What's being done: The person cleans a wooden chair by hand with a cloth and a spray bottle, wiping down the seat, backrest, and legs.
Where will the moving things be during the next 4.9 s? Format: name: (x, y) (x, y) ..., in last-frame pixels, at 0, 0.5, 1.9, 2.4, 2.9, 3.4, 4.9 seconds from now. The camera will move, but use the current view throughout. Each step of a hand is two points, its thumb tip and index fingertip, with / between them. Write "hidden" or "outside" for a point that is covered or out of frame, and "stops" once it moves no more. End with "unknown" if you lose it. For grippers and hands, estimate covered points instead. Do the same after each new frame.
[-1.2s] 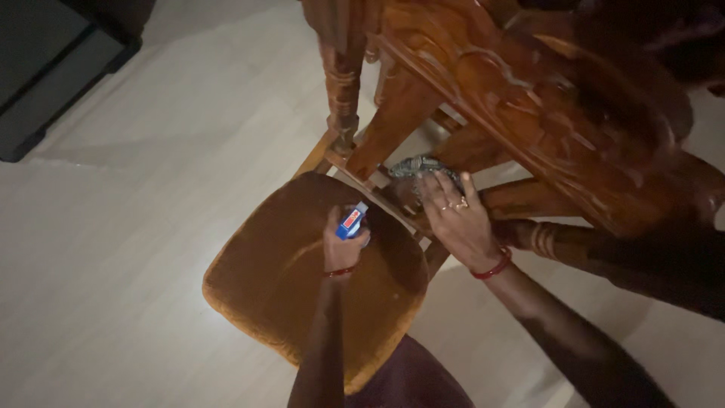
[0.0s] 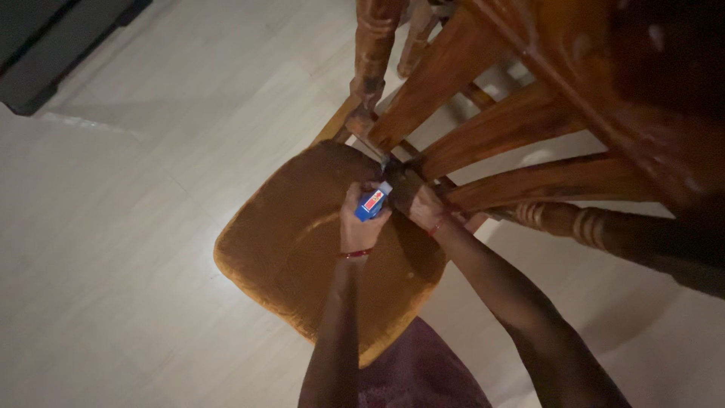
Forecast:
green checked cloth: (397, 181) (437, 149) (446, 180) (542, 172) (425, 191) (520, 178) (576, 291)
right hand: (400, 194)/(399, 186) (448, 177)/(444, 156) (466, 212)/(461, 191) (556, 198)/(557, 175) (436, 221)/(437, 210) (545, 199)/(540, 173) (601, 310)/(615, 285)

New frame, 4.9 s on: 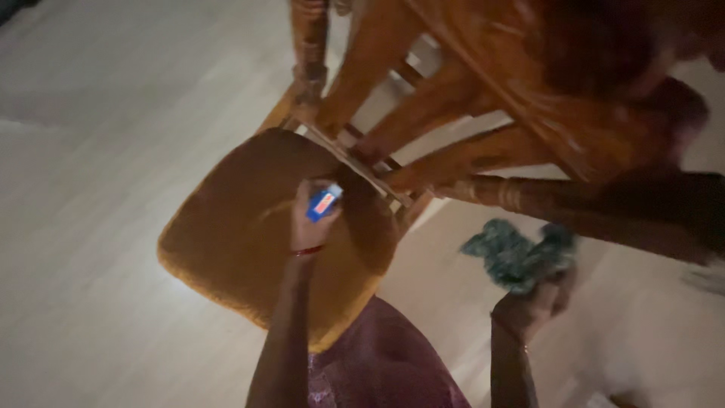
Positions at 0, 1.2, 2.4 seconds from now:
blue spray bottle: (324, 203) (461, 231) (466, 237)
green checked cloth: (517, 255) (574, 165) (459, 221)
left hand: (337, 207)/(326, 186) (482, 234)/(484, 204) (472, 245)/(486, 212)
right hand: (538, 270)/(550, 245) (524, 234)/(549, 217) (457, 224)/(475, 212)

